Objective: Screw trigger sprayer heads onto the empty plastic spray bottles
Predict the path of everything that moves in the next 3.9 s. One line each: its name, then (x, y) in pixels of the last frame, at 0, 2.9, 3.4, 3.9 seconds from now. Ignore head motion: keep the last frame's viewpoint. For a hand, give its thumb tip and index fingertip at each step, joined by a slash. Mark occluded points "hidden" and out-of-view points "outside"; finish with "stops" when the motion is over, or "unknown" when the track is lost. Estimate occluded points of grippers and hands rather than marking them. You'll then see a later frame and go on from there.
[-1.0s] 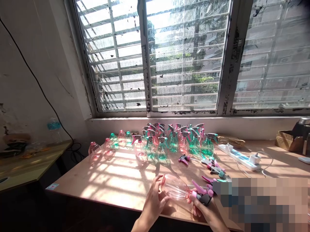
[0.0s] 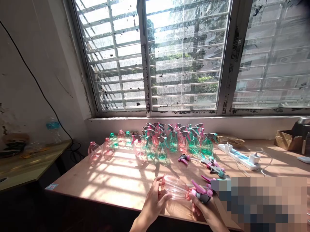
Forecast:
clear pink plastic bottle: (175, 188) (177, 179) (175, 180) (175, 183)
left hand: (169, 193)/(167, 185) (164, 182)/(165, 179) (165, 180)/(166, 179) (167, 187)/(163, 173)

